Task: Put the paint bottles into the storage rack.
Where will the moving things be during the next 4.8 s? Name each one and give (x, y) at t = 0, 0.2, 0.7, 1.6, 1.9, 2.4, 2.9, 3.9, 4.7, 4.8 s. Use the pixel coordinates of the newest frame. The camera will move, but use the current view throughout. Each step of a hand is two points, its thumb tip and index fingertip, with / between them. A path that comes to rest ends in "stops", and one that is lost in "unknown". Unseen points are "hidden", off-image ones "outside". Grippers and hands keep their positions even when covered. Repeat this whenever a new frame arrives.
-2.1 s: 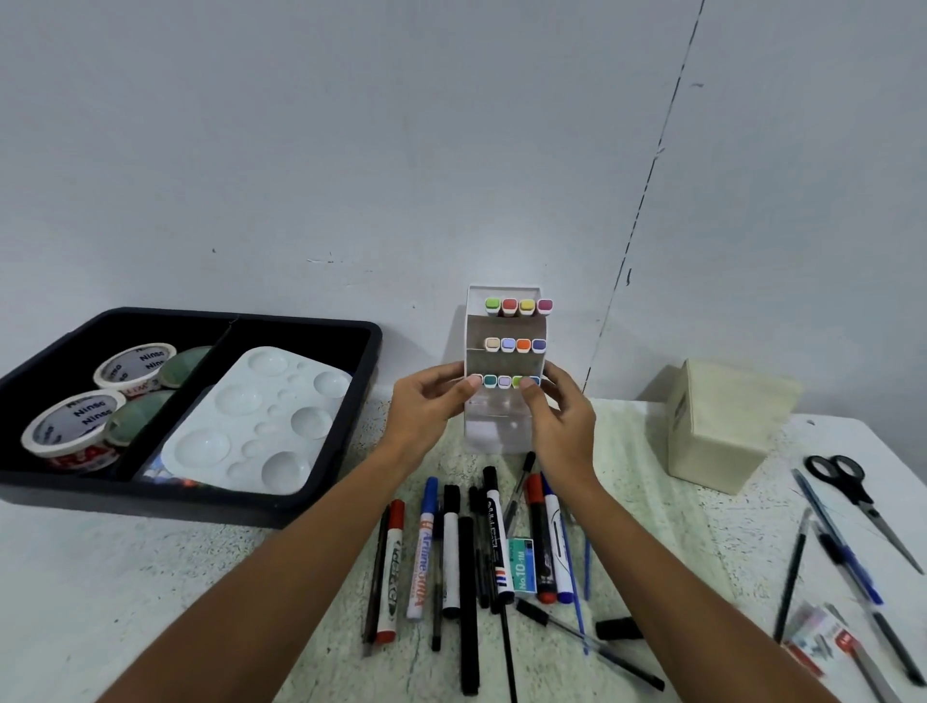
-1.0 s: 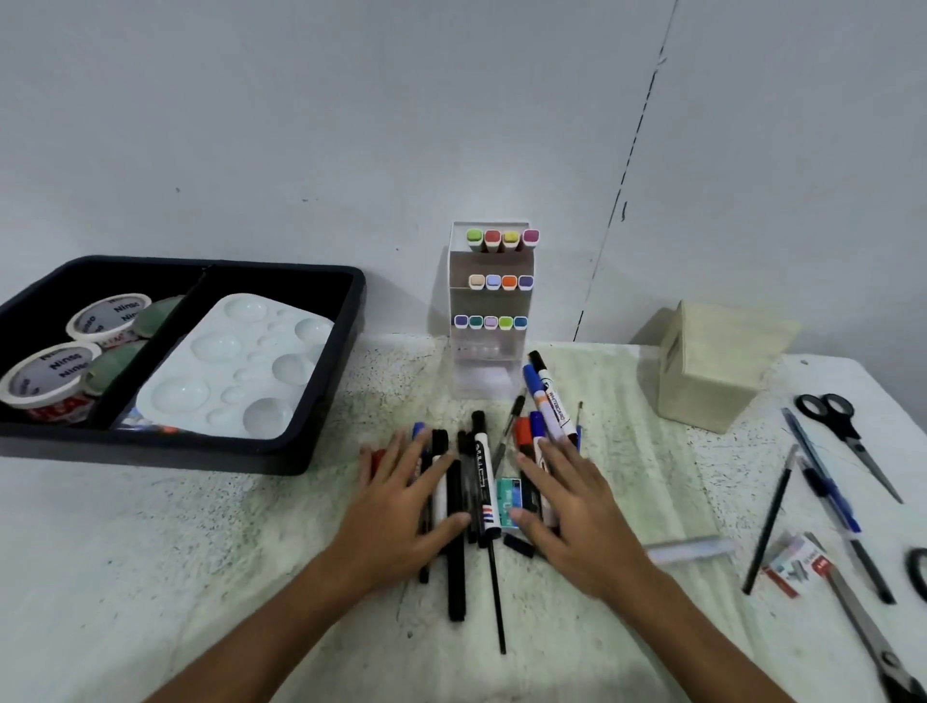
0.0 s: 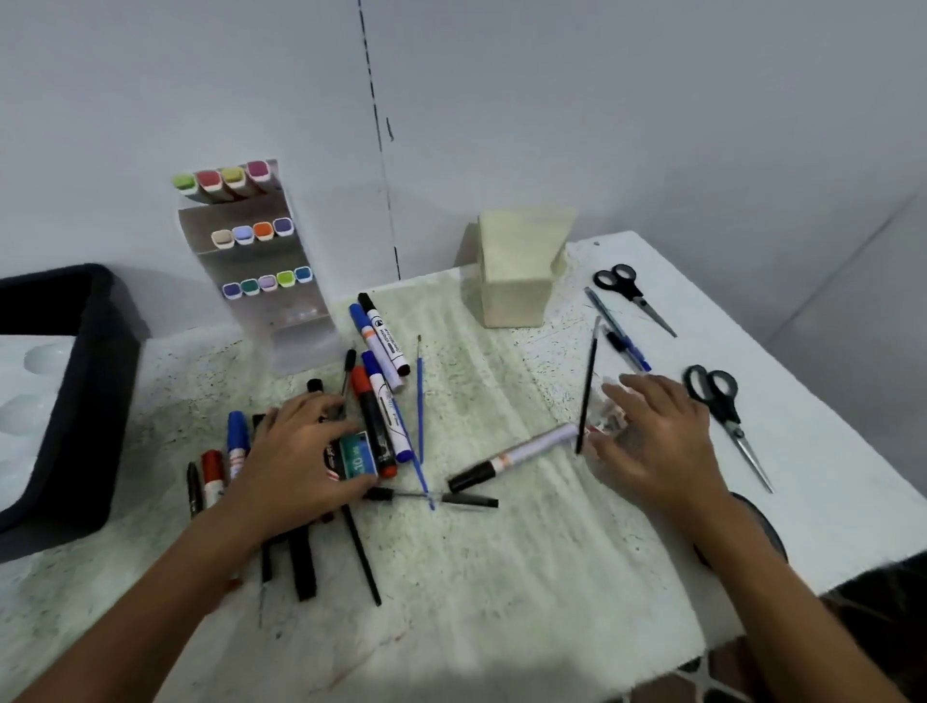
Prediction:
white tiered marker rack: (261, 268) (261, 268) (261, 268) (261, 268) (261, 268) (261, 268) (261, 268) (198, 278) stops
teal staple box: (356, 455) (357, 457) (357, 453) (278, 346) (288, 333) (254, 331) (220, 330) stops
small red and white packet: (607, 416) (609, 424) (572, 397) (307, 341) (307, 329) (294, 322) (250, 323) stops
long blue paintbrush: (414, 464) (414, 464) (414, 464) (414, 464) (414, 464) (414, 464) (414, 464) (414, 464) (453, 521) (458, 530)
black marker with red cap: (372, 422) (372, 422) (372, 422) (372, 422) (372, 422) (372, 422) (372, 422) (372, 422) (389, 480) (387, 487)
white marker with dark blue cap: (387, 407) (387, 407) (387, 407) (387, 407) (387, 407) (387, 407) (387, 407) hidden (374, 430) (369, 440)
pale marker with blue cap: (375, 346) (375, 346) (375, 346) (375, 346) (375, 346) (375, 346) (375, 346) (375, 346) (356, 379) (354, 389)
white whiteboard marker with black cap: (384, 335) (384, 335) (384, 335) (384, 335) (384, 335) (384, 335) (384, 335) (384, 335) (361, 369) (361, 379)
left hand: (375, 476)/(359, 423) (377, 483)/(365, 422) (372, 476)/(354, 435) (287, 371)/(268, 338) (284, 361)/(271, 333) (263, 326)/(267, 329) (257, 348)/(224, 317) (232, 371)/(203, 302) (295, 502)/(286, 435) (304, 489)/(298, 431)
right hand: (595, 432)/(606, 396) (610, 439)/(613, 404) (566, 406)/(582, 376) (327, 371)/(309, 333) (327, 348)/(302, 321) (312, 326)/(287, 317) (338, 325)/(334, 287) (273, 360)/(252, 293) (343, 454)/(355, 403) (352, 459)/(359, 412)

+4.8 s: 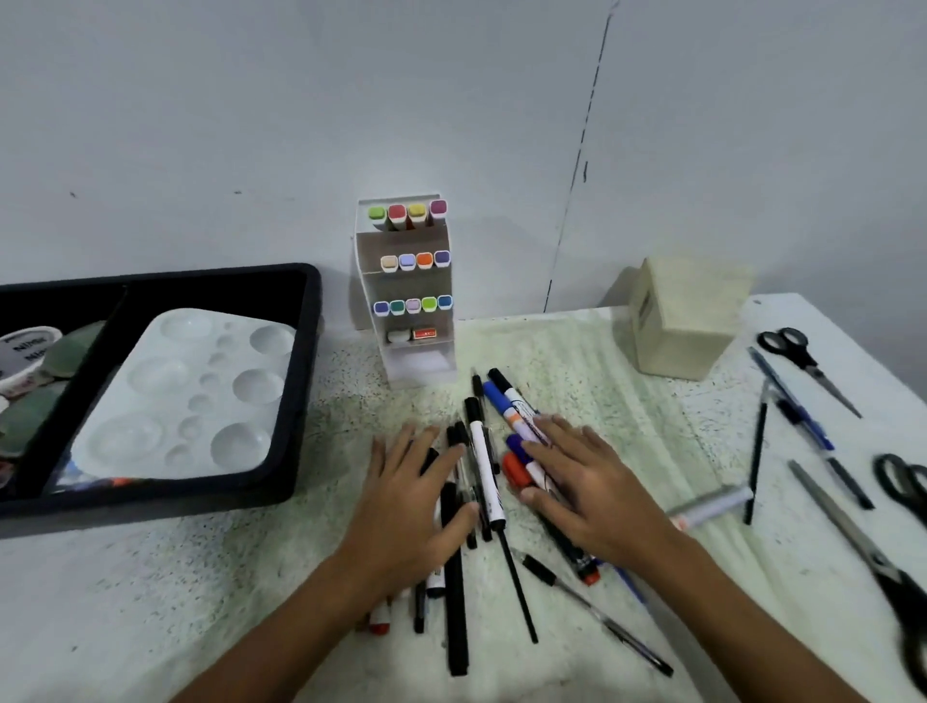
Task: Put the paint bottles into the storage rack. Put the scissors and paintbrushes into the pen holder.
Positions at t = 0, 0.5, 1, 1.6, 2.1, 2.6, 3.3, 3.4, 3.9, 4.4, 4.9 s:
cream pen holder: (688, 317) (688, 317) (688, 317) (688, 317) (699, 304) (645, 304) (546, 320) (543, 315) (542, 307) stops
black paintbrush with white tip: (756, 454) (756, 454) (756, 454) (756, 454) (756, 454) (756, 454) (756, 454) (756, 454) (756, 454) (699, 402) (679, 430)
blue ballpoint pen: (791, 399) (791, 399) (791, 399) (791, 399) (791, 399) (791, 399) (791, 399) (791, 399) (791, 399) (791, 399) (773, 375)
pale marker with black cap: (695, 513) (695, 513) (751, 494) (742, 527) (742, 527) (742, 527) (742, 527) (742, 527) (742, 527) (664, 537) (629, 521)
white marker with red cap: (396, 523) (396, 523) (396, 523) (396, 523) (396, 523) (396, 523) (396, 523) (396, 523) (396, 523) (400, 543) (411, 501)
pale marker with blue cap: (415, 496) (415, 496) (415, 496) (415, 496) (415, 496) (415, 496) (415, 496) (415, 496) (415, 496) (434, 462) (430, 493)
white marker with black cap: (439, 498) (439, 498) (439, 498) (439, 498) (439, 498) (439, 498) hidden hidden hidden hidden (462, 505)
black whiteboard marker: (484, 464) (493, 519) (537, 609) (542, 575) stops
black marker with red cap: (550, 517) (563, 530) (591, 563) (589, 534) stops
white marker with dark blue cap: (533, 467) (568, 513) (593, 543) (596, 525) stops
pale marker with blue cap: (510, 412) hidden hidden (609, 492) stops
white whiteboard marker with black cap: (517, 403) (551, 444) (596, 499) (628, 479) stops
long thick black marker: (455, 583) (455, 583) (455, 583) (455, 583) (455, 583) (455, 583) (455, 583) (455, 583) (455, 583) (489, 668) (458, 621)
clear pen with black cap: (597, 615) (597, 615) (614, 626) (611, 648) stops
left hand: (474, 503)/(463, 444) (558, 456)/(542, 413) (569, 494)/(534, 464) (649, 418)/(605, 373) (739, 320)/(716, 279) (650, 308)/(614, 267) (569, 369)/(516, 298) (566, 360)/(514, 291) (540, 457)/(497, 394) (541, 519)/(479, 461) (470, 510)/(390, 449)
right hand: (523, 483)/(521, 436) (587, 567)/(591, 484) (602, 523)/(583, 474) (675, 396)/(664, 365) (778, 338)/(780, 318) (646, 370)/(665, 294) (559, 385)/(586, 295) (557, 376)/(583, 290) (640, 461)/(633, 394) (630, 481)/(616, 443) (764, 383)/(771, 351)

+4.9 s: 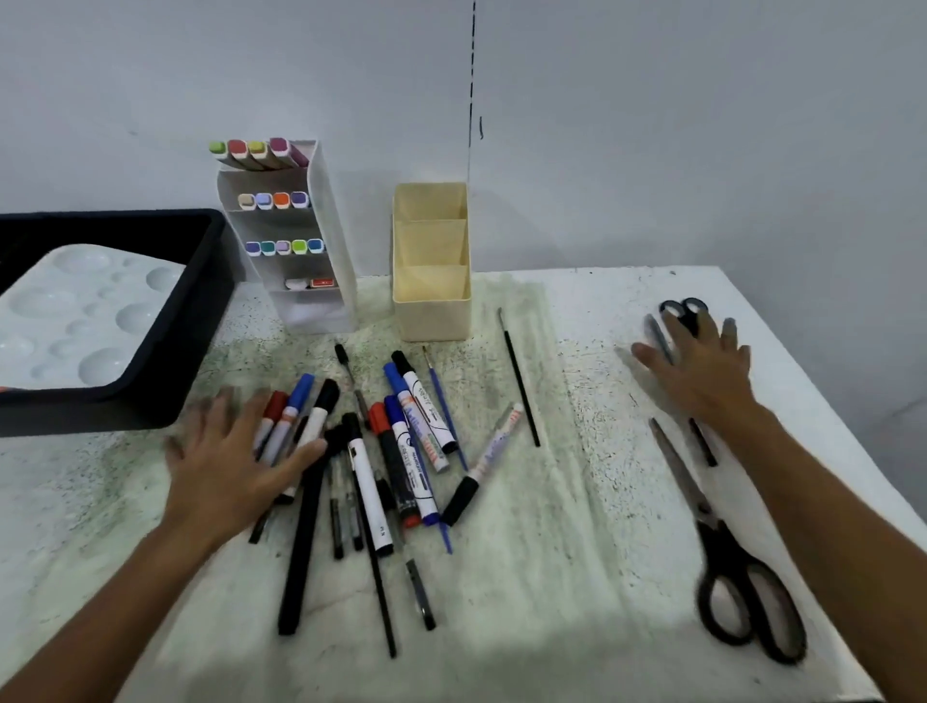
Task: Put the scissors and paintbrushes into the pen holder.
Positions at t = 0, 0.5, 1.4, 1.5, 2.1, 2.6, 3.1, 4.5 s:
large black scissors: (716, 536) (716, 536) (587, 521) (568, 506) (571, 484) (587, 468) (623, 432) (478, 404)
medium black scissors: (771, 474) (771, 474) (533, 411) (507, 422) (567, 411) (567, 411) (567, 411) (546, 393)
small black scissors: (690, 319) (582, 348) stops
blue ballpoint pen: (660, 341) (566, 360) (504, 350) (496, 342) stops
pale marker with black cap: (482, 464) (482, 464) (484, 473) (512, 481) stops
white marker with red cap: (265, 429) (286, 422) (333, 406) (340, 423) stops
pale marker with blue cap: (285, 423) (330, 394) (351, 408) (352, 421) stops
white marker with black cap: (310, 435) (333, 428) (377, 415) (357, 420) stops
black whiteboard marker: (366, 486) (366, 486) (398, 477) (393, 465) stops
long thick black marker: (303, 539) (314, 565) (359, 556) (364, 486) (364, 486) (364, 486) (364, 486) hidden
clear pen with black cap: (695, 425) (625, 420) (506, 411) hidden hidden hidden hidden (531, 433)
left hand: (317, 440)/(268, 386) (394, 450)/(340, 375) (419, 473)/(364, 385) (418, 474)/(366, 385) (570, 517)/(557, 426) (564, 499)/(550, 424) (563, 485)/(546, 419) (439, 329)/(459, 314)
right hand: (637, 345)/(663, 318) (574, 389)/(575, 347) (505, 446)/(521, 404) (498, 433)/(502, 400) (608, 562)/(615, 452) (627, 532)/(625, 423) (664, 472)/(678, 389) (529, 400)/(513, 377)

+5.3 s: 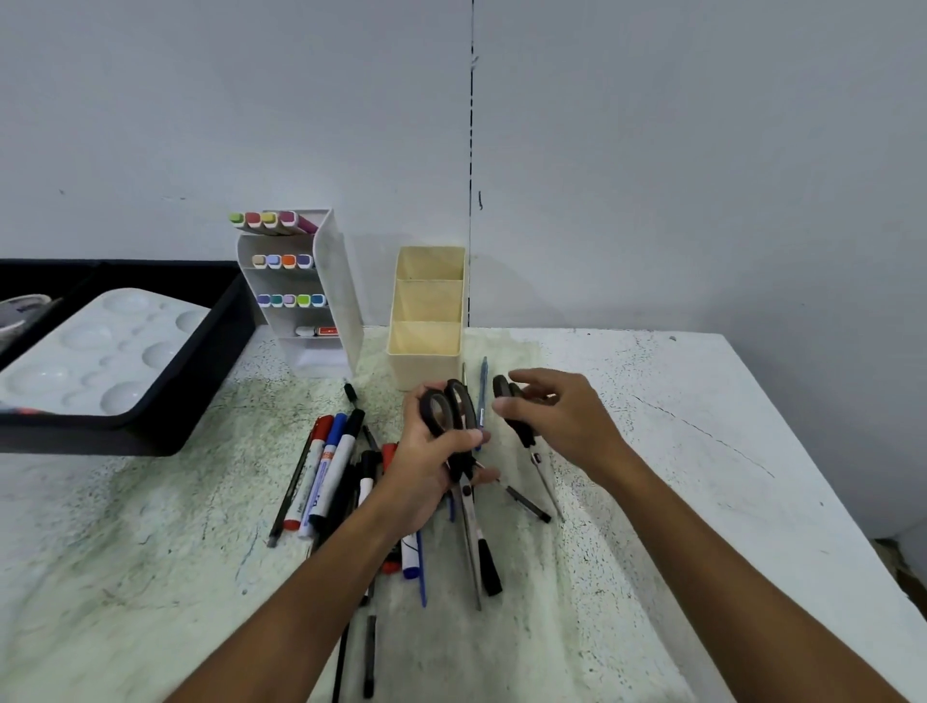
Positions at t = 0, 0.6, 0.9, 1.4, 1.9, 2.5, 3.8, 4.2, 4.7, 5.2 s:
large black scissors: (462, 471) (467, 462) (459, 454) (432, 370) (415, 166) (419, 206) (454, 249) stops
medium black scissors: (524, 432) (469, 415) (463, 407) (435, 338) (415, 132) (428, 189) (458, 251) stops
small black scissors: (557, 409) (549, 404) (544, 409) (539, 374) (477, 204) (473, 228) (461, 265) stops
clear pen with black cap: (519, 497) (519, 497) (519, 497) (519, 497) (519, 497) (519, 497) (519, 497) (519, 497) (503, 481) (484, 463)
left hand: (483, 437)/(457, 386) (482, 434)/(462, 370) (475, 426)/(448, 359) (445, 358)/(423, 300) (420, 158)/(397, 90) (434, 199)/(413, 151) (447, 234)/(453, 236) (439, 265)/(450, 248) (420, 413)/(428, 370) (377, 513)/(357, 438)
right hand: (491, 403)/(502, 379) (533, 389)/(540, 372) (533, 411)/(544, 398) (508, 366)/(521, 355) (486, 180)/(495, 147) (477, 226)/(485, 190) (458, 277)/(466, 237) (455, 278)/(480, 243) (433, 416)/(428, 363) (433, 515)/(446, 442)

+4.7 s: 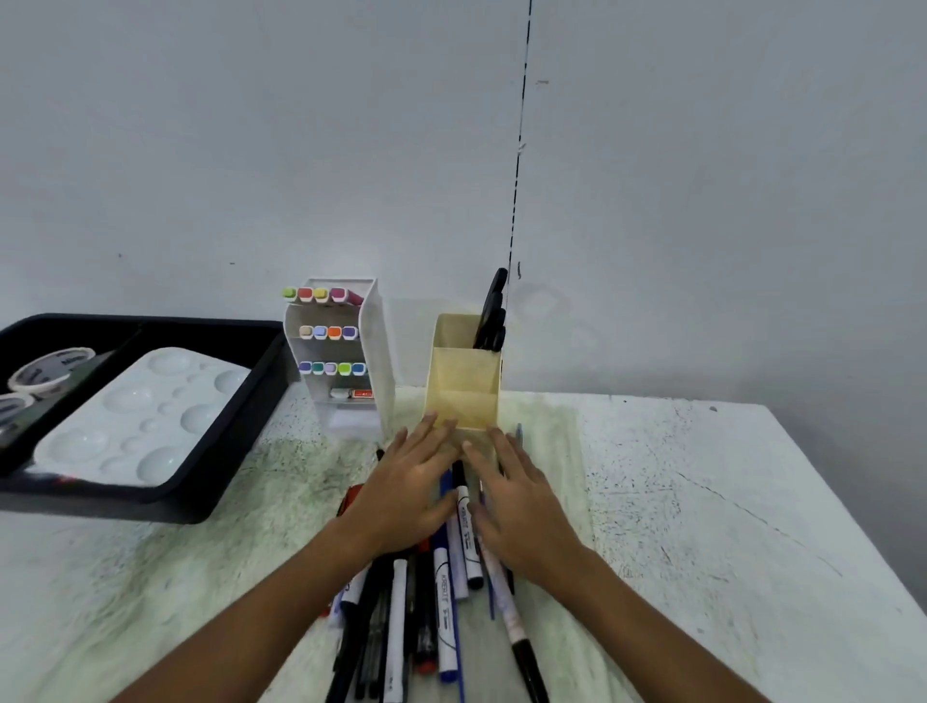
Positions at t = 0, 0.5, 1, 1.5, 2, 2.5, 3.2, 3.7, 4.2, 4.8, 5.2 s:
black paintbrush with white tip: (503, 497) (503, 497) (503, 497) (503, 497) (503, 497) (518, 477) (378, 456) (382, 494) (377, 505) (399, 559) (359, 564)
short blue paintbrush: (482, 513) (482, 513) (482, 513) (482, 513) (482, 513) (482, 513) (482, 513) (482, 513) (470, 513) (438, 517) (383, 527)
blue ballpoint pen: (519, 436) (519, 436) (534, 473) (541, 463) stops
clear pen with black cap: (528, 557) (517, 543) (504, 527) (501, 532) (489, 526) stops
left hand: (457, 488)/(465, 441) (414, 605)/(391, 513) (394, 566)/(388, 511) (388, 580)/(391, 514) (417, 540)/(428, 489) (444, 539)/(452, 508) (371, 430)/(392, 435) (387, 461)/(408, 471) (383, 466)/(403, 472) (413, 498)/(446, 502) (393, 513)/(409, 501)
right hand: (471, 492)/(466, 434) (476, 613)/(486, 522) (495, 576)/(502, 543) (490, 575)/(513, 549) (519, 487)/(519, 478) (520, 454)/(521, 463) (451, 507)/(452, 488) (484, 515)/(475, 504) (463, 510)/(467, 517) (428, 484)/(422, 495) (436, 511)/(435, 498)

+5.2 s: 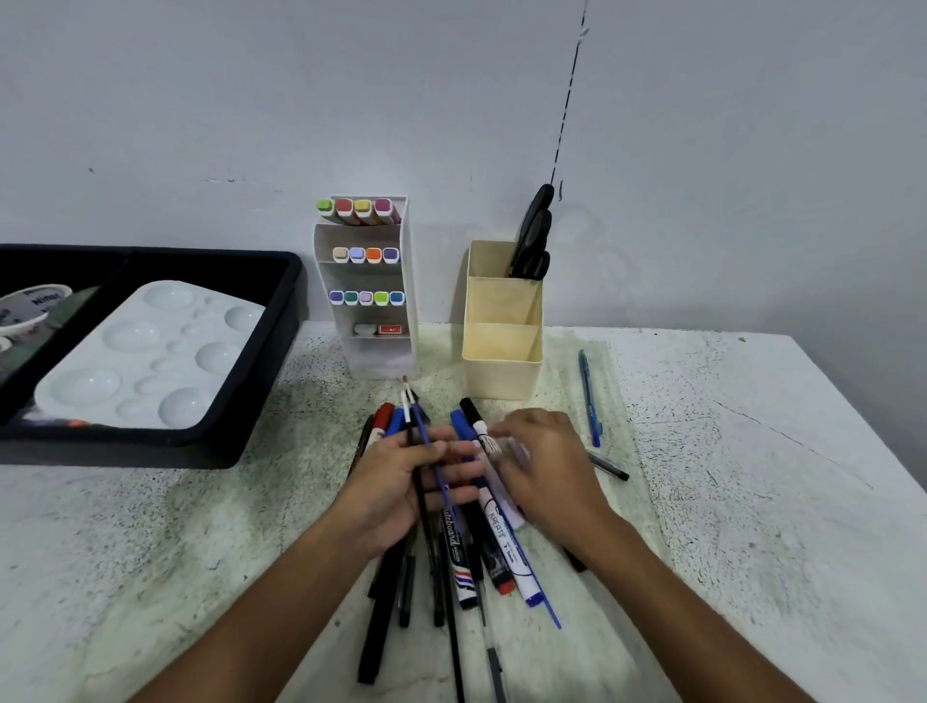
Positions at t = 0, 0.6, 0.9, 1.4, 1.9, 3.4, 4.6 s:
black paintbrush with white tip: (422, 500) (409, 529) (420, 546) (404, 552) (404, 546) (339, 572) (323, 578)
short blue paintbrush: (433, 464) (424, 479) (437, 493) (417, 491) (410, 482) (364, 503) (349, 510)
long blue paintbrush: (539, 587) (539, 587) (539, 587) (509, 543) (522, 514) (343, 538) (327, 546)
long black paintbrush: (450, 616) (450, 616) (450, 616) (450, 616) (450, 616) (450, 616) (405, 665)
black whiteboard marker: (456, 544) (456, 544) (456, 544) (456, 544) (456, 544) (445, 510) (458, 513)
black marker with red cap: (490, 548) (490, 548) (490, 548) (490, 548) (490, 548) (470, 463) (494, 520)
white marker with dark blue cap: (510, 544) (510, 544) (511, 548) (488, 544) (488, 544) hidden hidden
left hand: (448, 449)/(462, 436) (435, 470)/(456, 463) (446, 474)/(466, 466) (430, 478)/(453, 470) (421, 471)/(447, 462) (365, 494)/(384, 486) (354, 502)/(373, 489)
right hand: (493, 445)/(486, 433) (486, 497)/(486, 490) (503, 497)/(492, 495) (490, 512)/(497, 510) (507, 481)/(504, 492) (432, 547)/(430, 530) (430, 525)/(431, 515)

